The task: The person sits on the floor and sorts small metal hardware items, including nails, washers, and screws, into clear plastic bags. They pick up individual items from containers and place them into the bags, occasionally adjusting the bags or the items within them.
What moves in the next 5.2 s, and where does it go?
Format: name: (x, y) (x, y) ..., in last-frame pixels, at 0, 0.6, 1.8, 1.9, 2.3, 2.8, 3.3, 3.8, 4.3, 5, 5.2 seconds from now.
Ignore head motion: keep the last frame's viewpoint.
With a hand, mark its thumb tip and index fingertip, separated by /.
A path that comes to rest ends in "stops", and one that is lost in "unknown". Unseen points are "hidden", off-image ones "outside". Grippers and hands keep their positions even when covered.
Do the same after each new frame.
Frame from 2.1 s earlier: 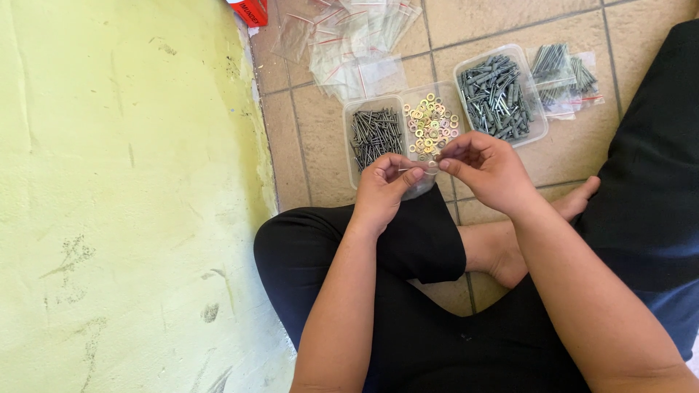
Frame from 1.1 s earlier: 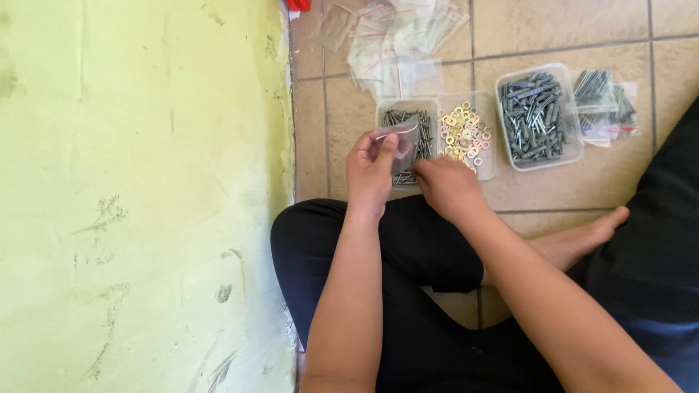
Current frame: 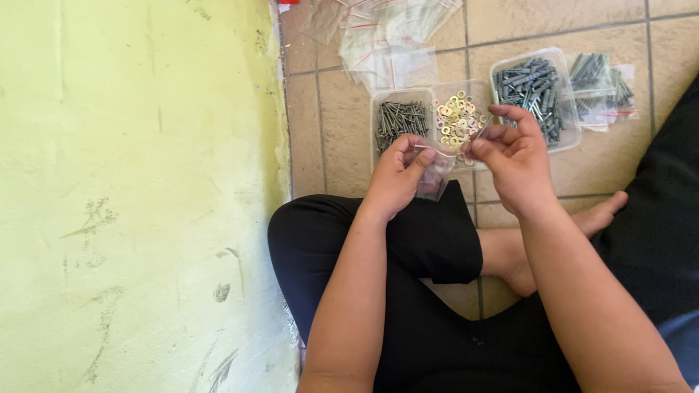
small clear zip bag with red strip: (434, 172) (441, 182) (441, 175) (443, 172) (447, 167) (448, 158) (428, 148) (429, 145) (392, 133) stops
first bunch of dark nails: (477, 133) (473, 143) (451, 166) (450, 173) (452, 179) (452, 166) (444, 158) (446, 157) hidden hidden hidden
left hand: (438, 153)/(435, 148) (449, 161)/(443, 159) (443, 155)/(452, 157) (452, 160)/(456, 157) (451, 162)/(457, 158) (449, 157)/(453, 151) (427, 140)/(435, 138) (442, 149)/(435, 138) (401, 132)/(396, 130) (397, 132)/(393, 129) (391, 130)/(391, 130)
right hand: (476, 144)/(496, 108) (478, 140)/(488, 121) (465, 170)/(461, 161) (471, 162)/(467, 154) (474, 148)/(478, 129) (478, 140)/(483, 126) (450, 170)/(452, 151) (445, 173)/(449, 155) (440, 175)/(438, 164) (419, 162)/(418, 171) (414, 164)/(416, 169)

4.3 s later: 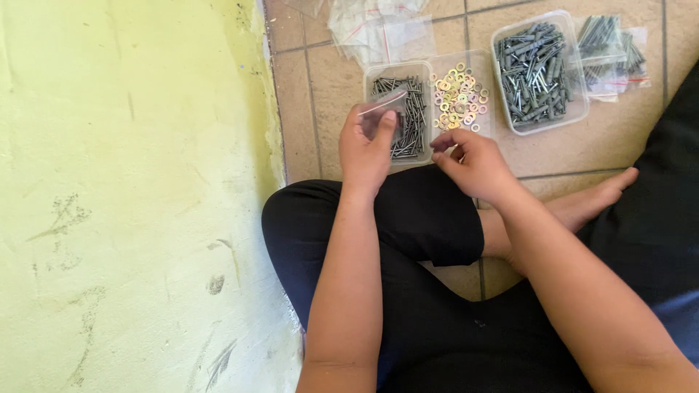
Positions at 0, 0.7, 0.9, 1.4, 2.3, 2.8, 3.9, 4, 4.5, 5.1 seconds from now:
small clear zip bag with red strip: (386, 116) (383, 113) (381, 116) (414, 140) (442, 160) (442, 163) (441, 151) (443, 151) (428, 130) (427, 128)
second bunch of dark nails: hidden hidden hidden (482, 123) (478, 117) (493, 110) (459, 134) hidden hidden hidden
left hand: (395, 115)/(390, 112) (391, 114)/(386, 111) (384, 112)/(384, 112) (413, 124)/(419, 120) (441, 141)/(447, 141) (446, 151)/(450, 146) (436, 128)/(448, 136) (434, 127)/(446, 132) (419, 117)/(429, 119) (419, 114)/(427, 112)
right hand: (437, 159)/(435, 147) (415, 146)/(415, 155) (410, 148)/(412, 153) (489, 121)/(501, 110) (485, 112)/(500, 100) (511, 102)/(523, 91) (468, 130)/(472, 116) (471, 122)/(480, 106) (457, 136)/(458, 122) (451, 148)/(451, 126)

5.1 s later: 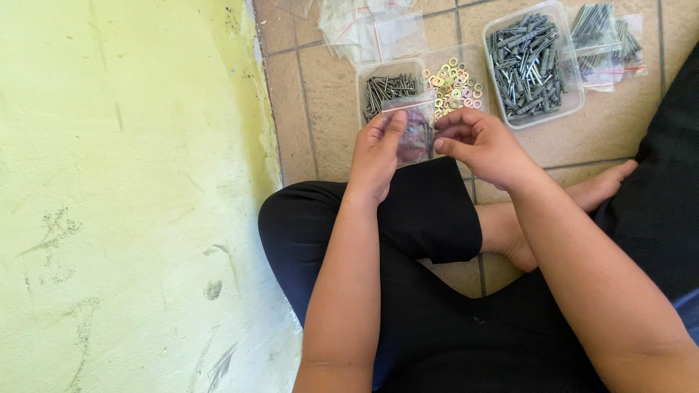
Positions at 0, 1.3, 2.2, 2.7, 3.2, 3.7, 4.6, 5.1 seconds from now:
small clear zip bag with red strip: (413, 128) (372, 115) (368, 115) (404, 139) (419, 165) (415, 164) (427, 171) (427, 162)
third bunch of dark nails: hidden hidden (403, 147) (468, 115) (469, 123) (462, 131) (457, 147) (468, 134)
left hand: (403, 114)/(411, 112) (377, 113)/(375, 104) (367, 112)/(369, 102) (402, 122)/(406, 121) (425, 149)/(425, 149) (421, 147)/(419, 145) (436, 155)/(435, 158) (424, 142)/(431, 143)
right hand: (438, 147)/(437, 125) (412, 158)/(407, 154) (401, 152)/(398, 145) (475, 117)/(474, 110) (470, 127)/(479, 112) (476, 132)/(479, 119) (456, 151)/(461, 133) (466, 134)/(470, 116)

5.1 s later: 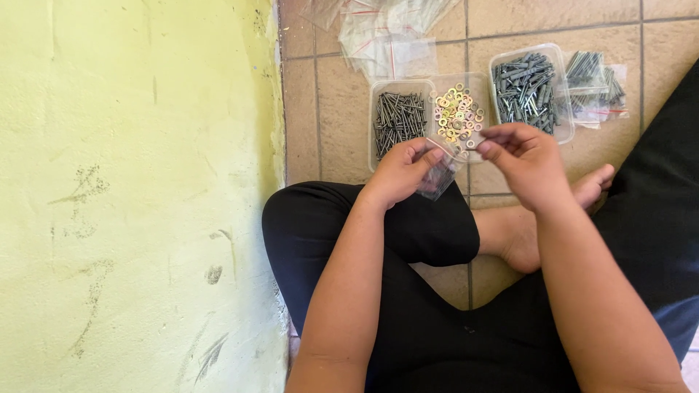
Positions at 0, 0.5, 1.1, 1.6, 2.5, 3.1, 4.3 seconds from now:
small clear zip bag with red strip: (439, 170) (440, 158) (444, 171) (441, 177) (440, 178) (444, 169) (386, 117)
third bunch of dark nails: (481, 147) (510, 134) (493, 134) (480, 144) (453, 157) hidden hidden
left hand: (439, 152)/(444, 153) (437, 152)/(443, 148) (443, 182)/(450, 158) (447, 168)/(450, 162) (442, 162)/(449, 167) (446, 167)/(452, 152) (395, 129)/(386, 108)
right hand: (479, 148)/(484, 131) (512, 132)/(522, 115) (517, 122)/(529, 122) (491, 129)/(505, 128) (461, 163)/(464, 169) (472, 160)/(467, 159) (435, 153)/(428, 146)

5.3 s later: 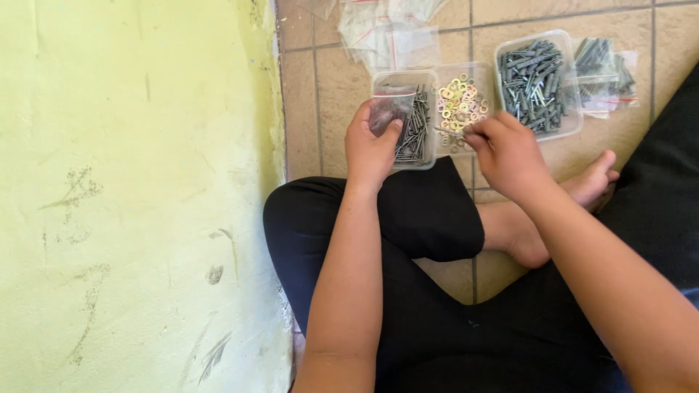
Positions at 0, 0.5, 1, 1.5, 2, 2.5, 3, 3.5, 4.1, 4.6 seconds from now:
small clear zip bag with red strip: (391, 112) (418, 126) (424, 134) (424, 132) (424, 131) (372, 100) (368, 97) (369, 98) (376, 100) (384, 102)
fourth bunch of dark nails: (452, 134) (488, 141) (489, 143) (482, 137) (465, 140) stops
fifth bunch of dark nails: hidden hidden hidden hidden hidden hidden hidden (415, 123) (475, 128) (466, 132)
left hand: (400, 123)/(389, 99) (425, 132)/(419, 114) (428, 140)/(428, 123) (427, 140)/(427, 123) (428, 139)/(428, 122) (384, 106)/(376, 93) (378, 101)/(371, 90) (379, 100)/(373, 92) (385, 104)/(380, 95) (394, 109)/(389, 99)
right hand: (466, 138)/(470, 135) (489, 154)/(483, 151) (484, 152)/(484, 150) (478, 145)/(483, 142) (473, 140)/(469, 141) (437, 131)/(430, 121) (411, 120)/(408, 127) (419, 128)/(418, 126) (479, 134)/(484, 125) (468, 139)/(471, 130)

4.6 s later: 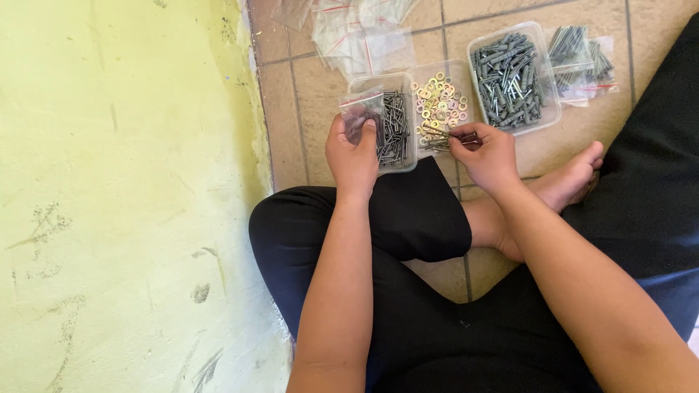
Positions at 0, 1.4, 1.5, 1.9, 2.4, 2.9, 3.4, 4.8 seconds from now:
small clear zip bag with red strip: (362, 115) (417, 142) (424, 149) (441, 166) (438, 165) (441, 168) (434, 157) (430, 159)
fifth bunch of dark nails: (450, 135) (478, 126) (477, 129) (468, 130) (474, 131) (465, 137) (464, 127) (474, 127)
left hand: (372, 121)/(366, 111) (416, 143)/(418, 130) (422, 146)/(426, 133) (433, 155)/(445, 155) (434, 153)/(438, 158) (438, 150)/(442, 158) (425, 141)/(433, 140) (421, 144)/(430, 151)
right hand: (453, 143)/(455, 133) (479, 120)/(504, 107) (484, 115)/(507, 102) (480, 116)/(496, 110) (489, 111)/(505, 107) (466, 129)/(485, 124) (483, 114)/(464, 117) (492, 112)/(502, 106)

